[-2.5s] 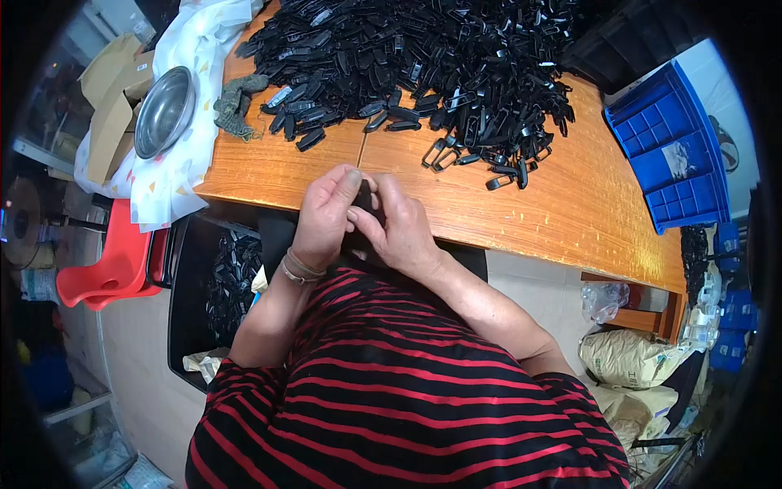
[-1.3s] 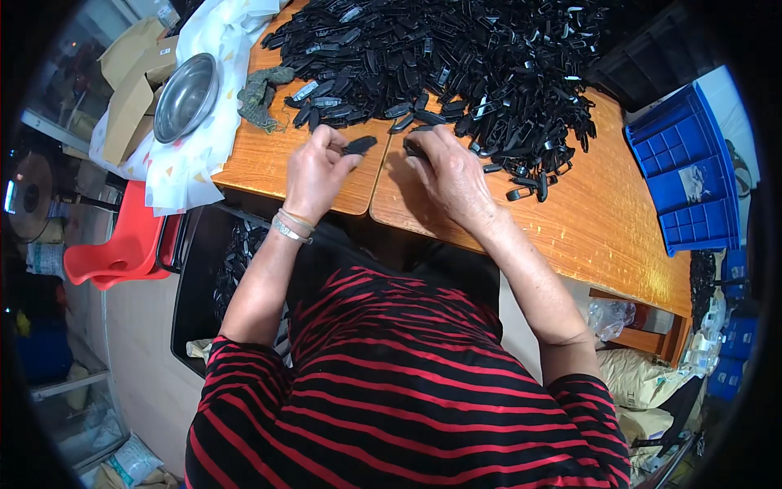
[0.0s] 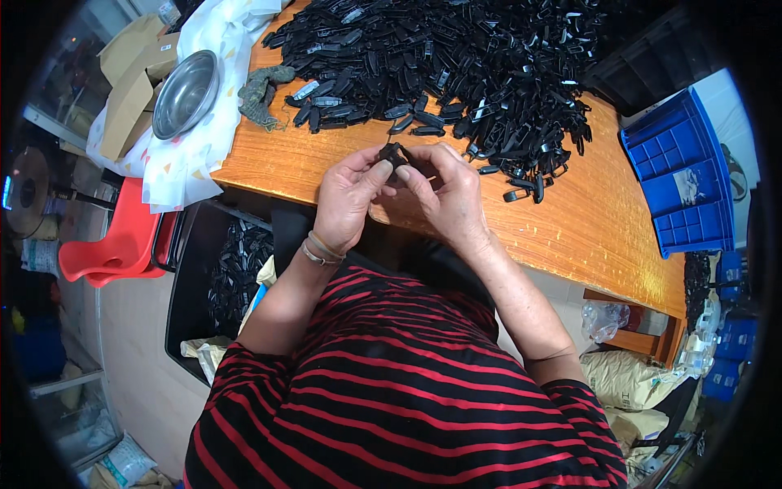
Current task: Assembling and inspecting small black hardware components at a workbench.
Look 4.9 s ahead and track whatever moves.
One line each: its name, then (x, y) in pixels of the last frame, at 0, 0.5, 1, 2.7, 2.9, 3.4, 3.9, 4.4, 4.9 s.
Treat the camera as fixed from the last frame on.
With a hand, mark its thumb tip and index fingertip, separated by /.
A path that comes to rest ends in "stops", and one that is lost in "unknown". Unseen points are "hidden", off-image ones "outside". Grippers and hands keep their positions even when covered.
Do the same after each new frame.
black plastic loop frame: (404, 155) (410, 160) (403, 174) hidden hidden hidden hidden hidden hidden
black oval plastic insert: (428, 131) (428, 131) (428, 131) (428, 131) (434, 136) (443, 133) (428, 141) (426, 145) (433, 177)
black plastic loop frame: (468, 163) (468, 163) (468, 163) (441, 155) (442, 159) (464, 138) (449, 139) (444, 147) (430, 183)
left hand: (385, 164)/(393, 146) (393, 169)/(398, 145) (393, 173)/(402, 150) (422, 127)/(418, 122) (427, 130)/(426, 122) (436, 130)/(439, 123) (434, 146)/(437, 133) (432, 151)/(433, 136) (422, 158)/(435, 169)
right hand: (403, 168)/(409, 155) (410, 175)/(413, 159) (403, 184)/(407, 165) (437, 164)/(453, 159) (440, 168)/(456, 163) (459, 148)/(467, 133) (448, 151)/(454, 136) (443, 161)/(449, 143) (408, 192)/(432, 154)

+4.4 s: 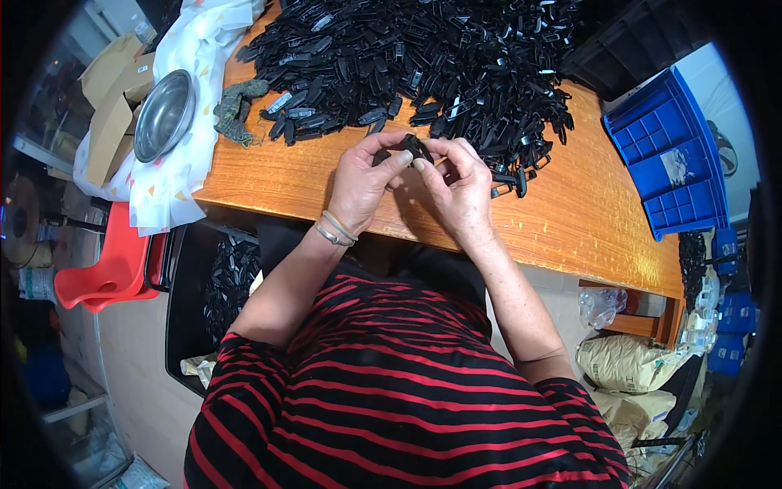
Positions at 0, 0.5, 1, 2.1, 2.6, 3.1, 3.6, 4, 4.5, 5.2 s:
black oval plastic insert: (396, 150) (403, 184) (272, 244) hidden hidden hidden hidden hidden hidden hidden
black plastic loop frame: (419, 149) (406, 187) (272, 244) hidden hidden hidden hidden hidden hidden hidden
black oval plastic insert: hidden hidden hidden (364, 160) (365, 166) (364, 164) (380, 167) (379, 169) (377, 184) hidden
black plastic loop frame: hidden (451, 180) hidden (412, 187) (415, 181) (415, 181) (397, 165) (395, 168) (383, 183) hidden
left hand: (408, 154)/(408, 138) (397, 163)/(411, 172) (275, 223)/(273, 232) (357, 162)/(365, 142) (356, 166)/(358, 158) (363, 173)/(362, 156) (381, 177)/(382, 155) (383, 179)/(383, 156) (384, 185)/(391, 167) (267, 221)/(267, 226)
right hand: (420, 163)/(425, 145) (387, 198)/(408, 157) (406, 203)/(412, 177) (421, 197)/(415, 179) (422, 186)/(427, 177) (417, 187)/(423, 174) (402, 175)/(406, 158) (399, 181)/(404, 163) (391, 195)/(402, 168) (381, 175)/(390, 154)

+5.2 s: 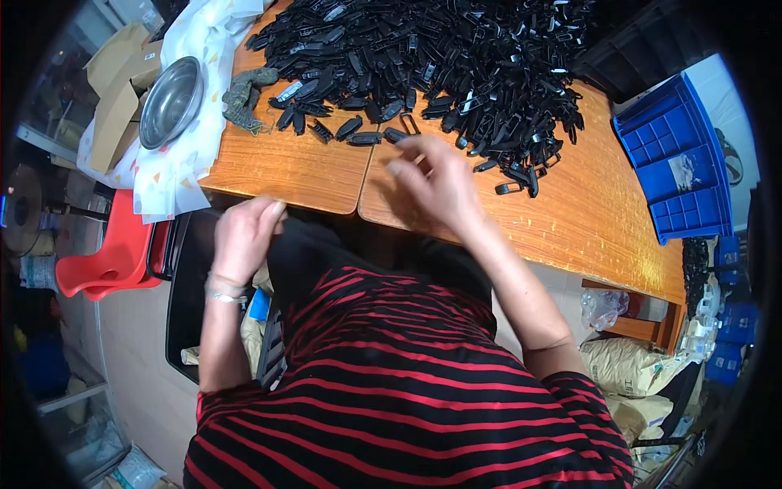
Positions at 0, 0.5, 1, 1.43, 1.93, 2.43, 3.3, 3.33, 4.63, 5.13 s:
black oval plastic insert: (363, 138) (370, 138) (381, 155) (374, 155) (368, 163) (378, 183) (372, 219) (363, 223) hidden hidden
black plastic loop frame: (409, 125) (404, 120) (404, 124) (422, 170) (407, 175) (392, 187) (376, 218) (366, 222) hidden hidden
tan paper sack: (250, 335) (250, 335) (250, 335) (250, 335) (250, 335) (250, 335) (250, 335) (250, 335) (253, 344) (226, 333)
left hand: (274, 211)/(273, 216) (364, 143)/(364, 130) (373, 165)/(367, 156) (372, 167)/(372, 148) (371, 171)/(371, 155) (378, 194)/(382, 174) (364, 188)/(383, 212) (357, 187)/(376, 215) (239, 371)/(240, 377) (185, 368)/(183, 373)
right hand: (392, 167)/(401, 146) (409, 128)/(419, 121) (408, 136)/(416, 127) (430, 182)/(432, 175) (412, 187)/(419, 173) (392, 201)/(398, 184) (363, 236)/(380, 200) (360, 241)/(376, 202) (410, 209)/(406, 206) (409, 208)/(404, 205)

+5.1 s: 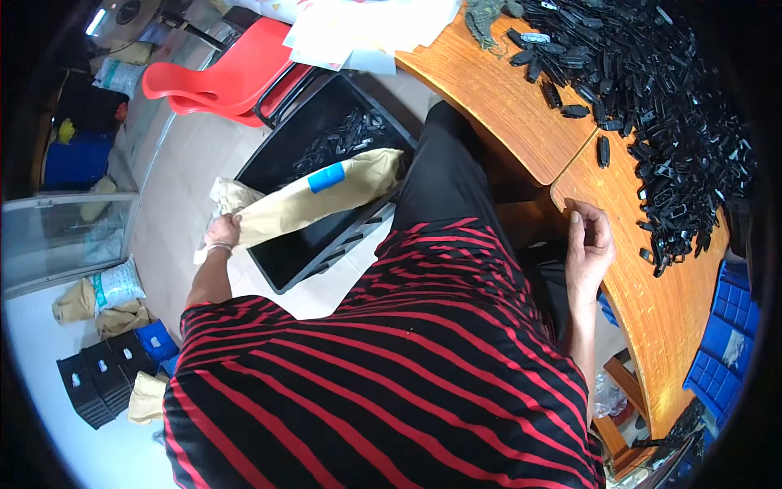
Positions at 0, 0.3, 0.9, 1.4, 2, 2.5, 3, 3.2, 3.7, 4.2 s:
tan paper sack: (299, 205) (281, 202) (257, 201) (283, 173) (284, 161) (255, 173) (414, 164) (468, 185) (485, 216) (505, 216)
left hand: (238, 217)/(232, 220) (200, 220)/(194, 224) (169, 161)/(160, 160) (219, 94)/(214, 89) (224, 82)/(215, 74) (334, 19)/(297, 23) (553, 16)/outside (386, 251)/(410, 100) (455, 245)/(460, 229) (522, 253)/(528, 242)
right hand: (576, 211)/(573, 205) (574, 210)/(572, 204) (575, 211)/(574, 203) (572, 211)/(572, 204) (573, 209)/(570, 201) (472, 191)/(480, 137) (468, 197)/(468, 161) (527, 230)/(537, 205) (535, 302)/(542, 286) (519, 279)/(520, 253)

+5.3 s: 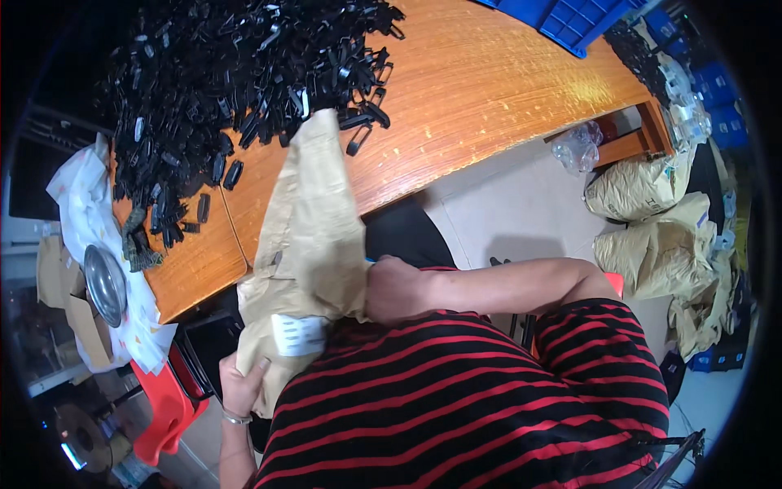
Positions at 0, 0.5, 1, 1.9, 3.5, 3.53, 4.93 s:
tan paper sack: (305, 269) (516, 255) (484, 231) (438, 219) hidden hidden hidden
black oval plastic insert: (204, 204) (204, 204) (204, 204) (204, 204) (204, 204) (204, 204) (234, 220)
left hand: (265, 358)/(262, 345) (493, 258)/(486, 252) (489, 214)/(480, 205) (379, 242)/(387, 225) (217, 218)/(202, 200) (218, 218)/(205, 201) (241, 225)/(228, 217)
right hand: (371, 288)/(358, 279) (534, 308)/(532, 284) (459, 263)/(460, 249) (441, 204)/(435, 196) (382, 132)/(369, 106) (376, 132)/(361, 108) (296, 189)/(281, 170)

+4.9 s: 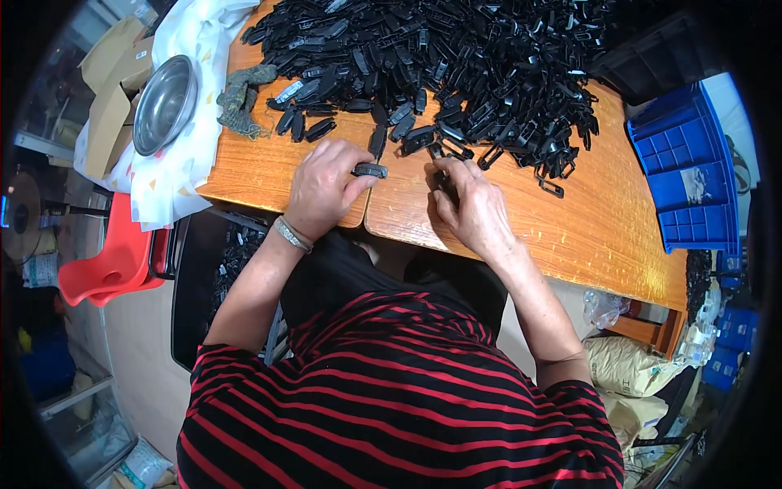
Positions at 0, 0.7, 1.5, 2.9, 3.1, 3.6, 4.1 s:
black oval plastic insert: (370, 170) (382, 174) (399, 185) hidden hidden hidden hidden
black plastic loop frame: (445, 185) (429, 180) (411, 191) hidden hidden hidden hidden
black oval plastic insert: (378, 141) (378, 141) (378, 141) (356, 143) (354, 144) (380, 168) (380, 194)
black plastic loop frame: (437, 153) (437, 153) (437, 153) (437, 179) (434, 173) (414, 166) (397, 197)
left hand: (370, 179)/(366, 163) (380, 178)/(387, 160) (401, 195)/(408, 175) (357, 146)/(351, 134) (369, 150)/(368, 139) (398, 168)/(402, 147) (388, 183)/(403, 184)
right hand: (441, 191)/(443, 165) (432, 197)/(435, 174) (412, 204)/(415, 183) (446, 186)/(455, 177) (439, 181)/(445, 161) (414, 183)/(420, 160) (394, 206)/(415, 173)

